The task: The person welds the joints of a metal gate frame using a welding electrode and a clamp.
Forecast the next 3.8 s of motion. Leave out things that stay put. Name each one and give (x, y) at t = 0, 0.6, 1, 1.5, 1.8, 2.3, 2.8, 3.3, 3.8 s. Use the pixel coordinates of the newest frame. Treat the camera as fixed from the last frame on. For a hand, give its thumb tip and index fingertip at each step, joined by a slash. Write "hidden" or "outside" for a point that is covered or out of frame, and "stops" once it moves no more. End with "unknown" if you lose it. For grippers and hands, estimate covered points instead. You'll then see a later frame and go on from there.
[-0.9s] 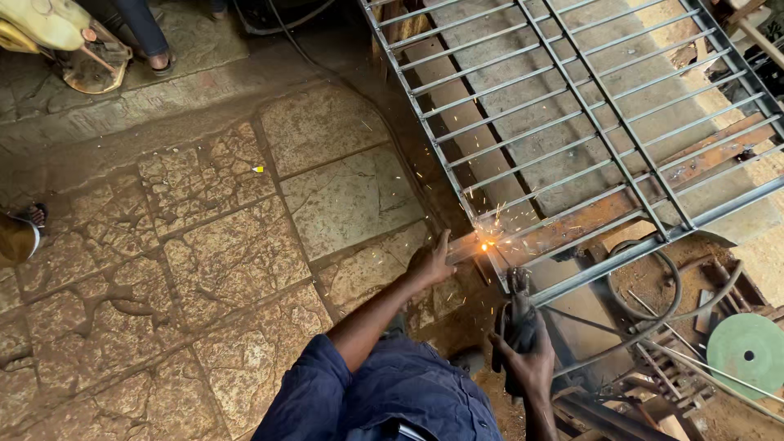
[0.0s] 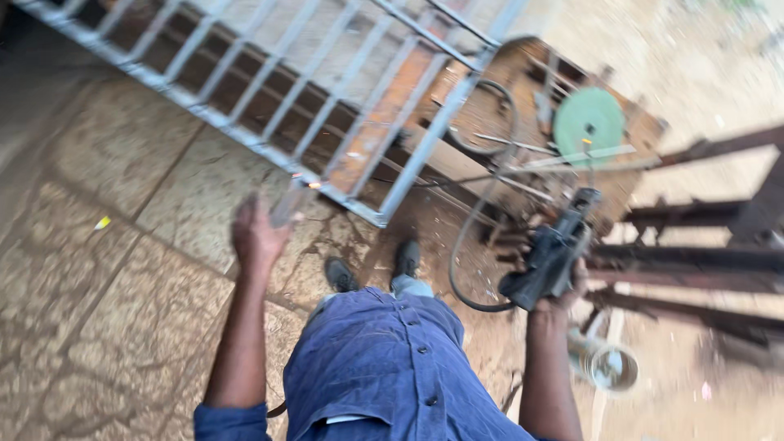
welding electrode holder: (554, 249) (598, 274) (617, 268) (607, 254) (613, 260) (613, 261) (609, 253) (606, 288) (605, 281)
bent metal rod: hidden hidden (587, 110) (587, 110) (587, 110) (569, 96) (548, 119) (568, 129) (618, 25)
green grinding disc: (588, 127) (588, 127) (588, 127) (588, 127) (588, 127) (588, 127) (588, 127) (603, 142) (636, 52)
left hand: (296, 221)/(259, 185) (559, 145)/(550, 127) (563, 152)/(555, 130) (543, 160)/(570, 137) (544, 154)/(547, 141) (550, 97)/(549, 101) (553, 134)/(537, 129) (574, 138)/(564, 129) (614, 35)/(607, 37)
right hand: (581, 266)/(548, 230) (613, 289)/(590, 259) (626, 282)/(606, 257) (622, 267)/(593, 245) (624, 272)/(602, 250) (628, 273)/(603, 249) (625, 263)/(599, 236) (621, 301)/(599, 274) (619, 293)/(595, 267)

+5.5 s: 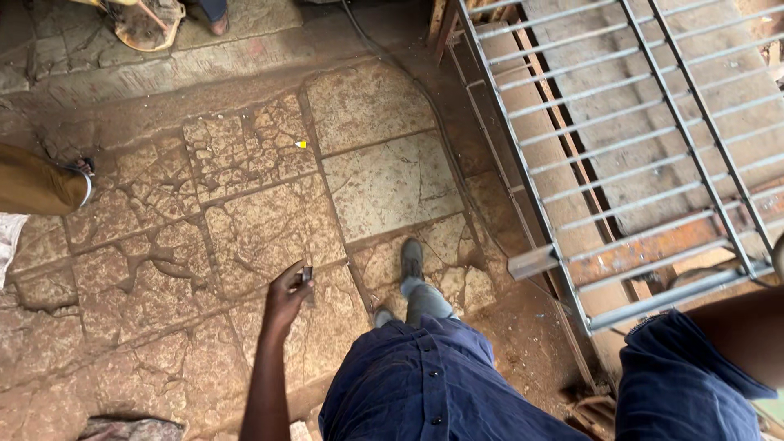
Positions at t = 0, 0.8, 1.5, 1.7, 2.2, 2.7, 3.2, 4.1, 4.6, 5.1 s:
bent metal rod: (306, 273) (399, 72) outside outside outside outside outside outside outside outside
left hand: (312, 285)/(305, 266) (405, 90)/(401, 82) outside outside outside outside outside outside outside outside
right hand: outside outside outside outside outside outside outside outside (410, 2)/outside (409, 0)/outside

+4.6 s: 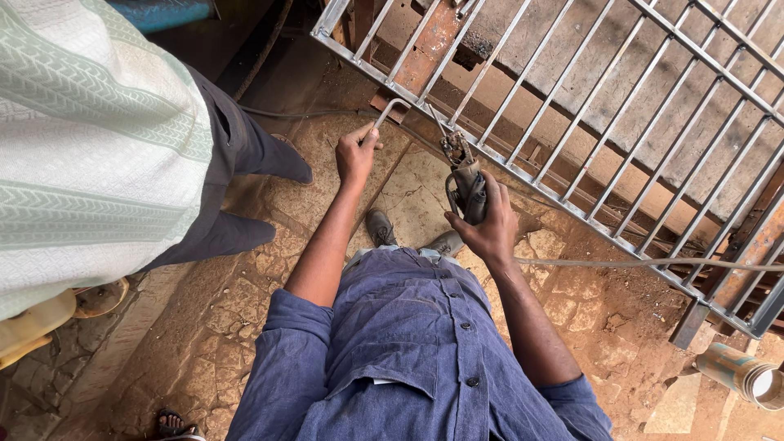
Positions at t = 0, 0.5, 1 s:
right hand: (447, 217)/(487, 173) (441, 213)/(477, 166) (439, 209)/(471, 162)

